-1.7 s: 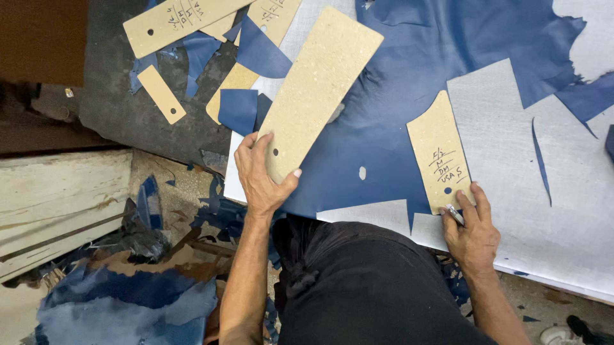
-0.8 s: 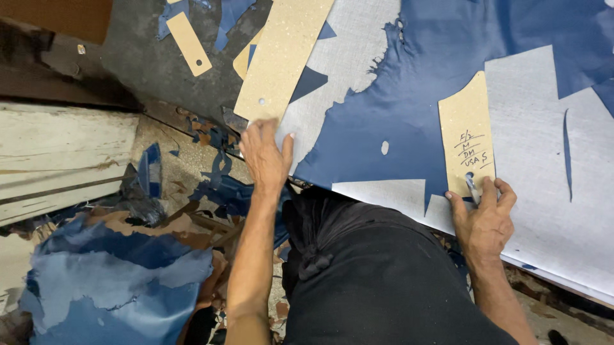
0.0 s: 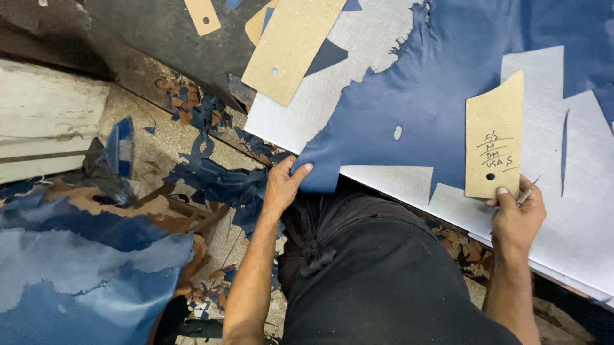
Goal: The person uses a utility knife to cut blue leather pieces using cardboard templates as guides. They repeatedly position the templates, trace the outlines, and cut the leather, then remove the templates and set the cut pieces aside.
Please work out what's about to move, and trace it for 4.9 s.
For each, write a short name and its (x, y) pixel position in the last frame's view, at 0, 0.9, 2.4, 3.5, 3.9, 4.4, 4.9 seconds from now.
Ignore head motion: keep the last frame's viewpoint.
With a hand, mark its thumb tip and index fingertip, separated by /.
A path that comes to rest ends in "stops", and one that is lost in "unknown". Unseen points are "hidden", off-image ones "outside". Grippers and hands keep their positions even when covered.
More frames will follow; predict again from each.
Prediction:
curved-end cardboard template marked USA 5: (495, 137) (513, 148) (506, 140) (444, 153) (445, 157) (436, 161) (452, 122)
metal utility knife: (527, 194) (540, 203) (539, 199) (460, 211) (469, 212) (466, 202) (418, 206)
ragged blue leather hide: (432, 81) (429, 92) (466, 77) (469, 50) stops
left hand: (309, 167)/(308, 162) (281, 185)/(293, 171) (338, 171)/(335, 161) (385, 175)/(394, 145) (381, 190)/(388, 159) (366, 196)/(375, 175) (432, 111)/(453, 73)
right hand: (503, 188)/(514, 176) (514, 196)/(522, 184) (521, 190)/(520, 181) (467, 217)/(468, 197) (467, 217)/(472, 197) (475, 201)/(474, 186) (429, 210)/(420, 190)

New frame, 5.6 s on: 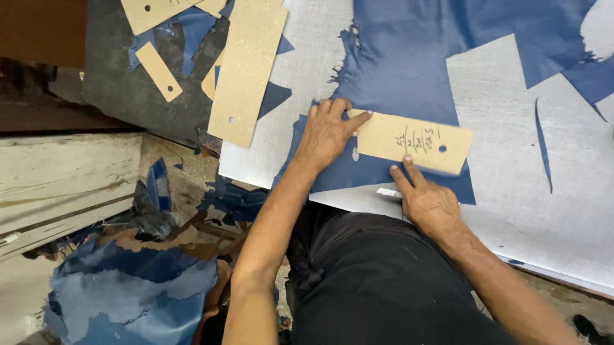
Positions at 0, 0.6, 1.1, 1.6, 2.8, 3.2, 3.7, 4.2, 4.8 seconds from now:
rectangular cardboard template: (248, 72) (248, 72) (248, 72) (248, 72) (229, 63) (245, 70) (411, 113) (348, 180) (424, 109)
curved-end cardboard template marked USA 5: (413, 141) (406, 152) (408, 149) (402, 155) (543, 146) (546, 154) stops
metal utility knife: (390, 193) (412, 203) (432, 207) (433, 215) (530, 201) (511, 222) (454, 196) (474, 207) (454, 172)
left hand: (355, 131)/(370, 114) (356, 134)/(368, 115) (356, 135)/(366, 111) (364, 180)/(369, 138) (244, 142)/(197, 115) (231, 125)/(232, 121) (388, 175)/(389, 154) (273, 154)/(281, 153) (413, 152)/(401, 81)
right hand: (409, 190)/(396, 164) (416, 207)/(409, 189) (433, 207)/(438, 186) (429, 214)/(433, 195) (500, 199)/(538, 206) (497, 207)/(509, 208) (440, 195)/(442, 180) (455, 203)/(451, 177) (442, 170)/(448, 149)

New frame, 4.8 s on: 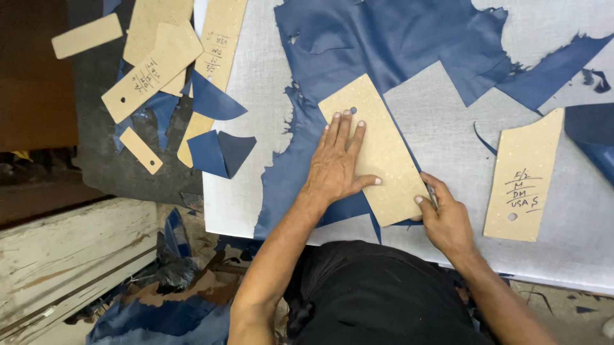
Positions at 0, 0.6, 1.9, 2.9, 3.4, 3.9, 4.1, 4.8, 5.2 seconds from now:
rectangular cardboard template: (376, 150) (381, 134) (383, 135) (374, 130) (380, 138) (383, 145) (364, 140) (368, 120) (361, 137)
metal utility knife: (432, 196) (417, 226) (443, 209) (418, 55) (380, 85) (455, 241) (391, 204) (333, 115) (378, 220)
left hand: (383, 184)/(360, 118) (383, 177)/(364, 110) (393, 179)/(374, 119) (390, 173)/(378, 109) (390, 172)/(370, 98) (389, 172)/(373, 103) (395, 129)/(385, 102) (375, 129)/(373, 105) (381, 123)/(376, 99)
right hand: (419, 196)/(424, 173) (430, 231)/(419, 206) (435, 216)/(438, 190) (407, 70)/(382, 61) (384, 90)/(382, 79) (454, 256)/(457, 244) (382, 197)/(385, 184) (332, 121)/(335, 113) (374, 221)/(378, 214)

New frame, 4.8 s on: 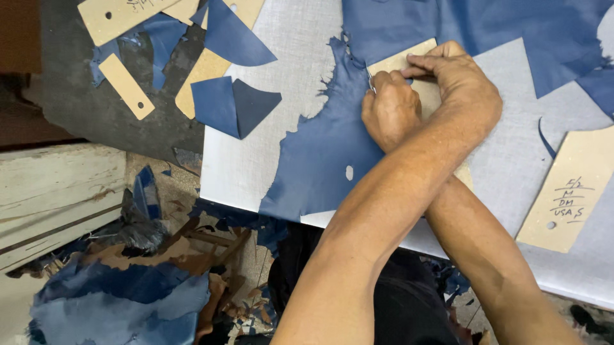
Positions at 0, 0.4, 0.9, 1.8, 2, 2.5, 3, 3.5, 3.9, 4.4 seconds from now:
rectangular cardboard template: (425, 96) (406, 115) (435, 130) (433, 132) (444, 161) (437, 283) outside hidden hidden hidden
metal utility knife: (371, 84) (407, 216) (443, 213) (436, 239) (471, 254) outside outside outside outside (382, 207)
rectangular blue leather piece: hidden hidden hidden hidden hidden (402, 131) (415, 121) (499, 222) (428, 199) (475, 210)
rectangular blue leather piece: outside outside outside outside outside outside outside outside outside (417, 163)
left hand: (424, 109)/(425, 79) (428, 102)/(429, 71) (426, 160)/(430, 83) (429, 171)/(437, 89) (446, 202)/(456, 126) (402, 115)/(403, 97) (421, 66)/(401, 31) (499, 161)/(502, 157) (370, 160)/(360, 130) (366, 140)/(354, 109)
right hand: (369, 91)/(374, 83) (402, 216)/(408, 209) (441, 228)/(427, 209) (458, 253)/(454, 237) (458, 256)/(490, 247) (427, 334)/(421, 337) outside outside outside (411, 205)/(396, 182)

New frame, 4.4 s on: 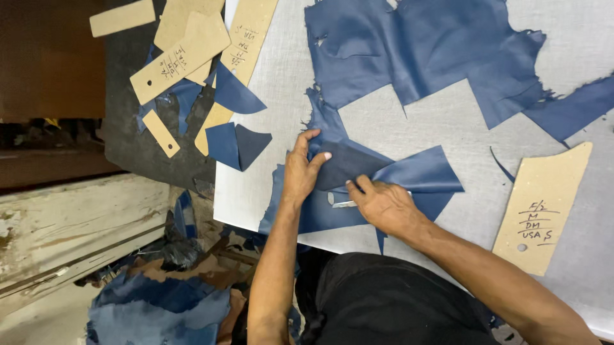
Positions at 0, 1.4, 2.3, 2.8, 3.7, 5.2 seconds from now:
curved-end cardboard template marked USA 5: (542, 211) (542, 211) (542, 211) (542, 211) (542, 211) (278, 182)
metal utility knife: (345, 203) outside (596, 149) outside hidden (329, 220)
rectangular blue leather piece: (422, 203) outside (575, 16) (510, 97) outside hidden
rectangular blue leather piece: (384, 171) outside (467, 71) (447, 66) outside hidden
left hand: (329, 152)/(318, 130) outside (514, 87)/(499, 53) (495, 109)/(477, 62) outside (257, 200)/(249, 180)
right hand: (368, 201)/(356, 183) outside (601, 153)/(605, 145) (595, 41)/(611, 37) unknown

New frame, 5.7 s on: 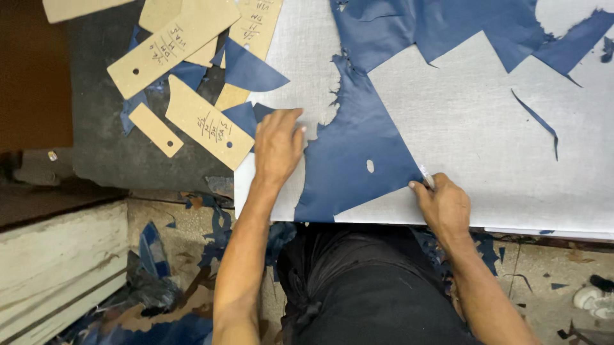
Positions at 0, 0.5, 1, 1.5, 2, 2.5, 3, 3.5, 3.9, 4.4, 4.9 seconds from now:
curved-end cardboard template marked USA 5: (208, 125) (208, 125) (208, 125) (208, 125) (208, 125) (208, 125) (208, 125) (208, 125) (208, 125) (202, 116) (403, 183)
metal utility knife: (427, 177) (529, 246) (572, 265) (564, 298) (525, 120) (464, 209) (476, 214) (516, 197) (492, 207) (448, 226) (479, 198)
ragged blue leather hide: (369, 96) (471, 125) (483, 137) (371, 285) (383, 133) (386, 132) (387, 138) (372, 149) stops
left hand: (298, 125)/(297, 106) (429, 88)/(428, 68) (479, 74)/(460, 65) (231, 238)/(225, 250) (298, 95)/(287, 84) (301, 123)/(289, 123) (402, 164)/(386, 141) (505, 191)/(497, 143) (359, 181)/(337, 147) (207, 135)/(188, 134) (411, 207)/(412, 196)
right hand: (414, 183)/(429, 190) (509, 253)/(513, 251) (550, 252)/(554, 253) (525, 282)/(528, 279) (510, 130)/(520, 117) (462, 206)/(469, 215) (471, 220)/(478, 229) (504, 200)/(509, 204) (480, 222)/(485, 214) (442, 228)/(454, 234) (460, 198)/(459, 187)

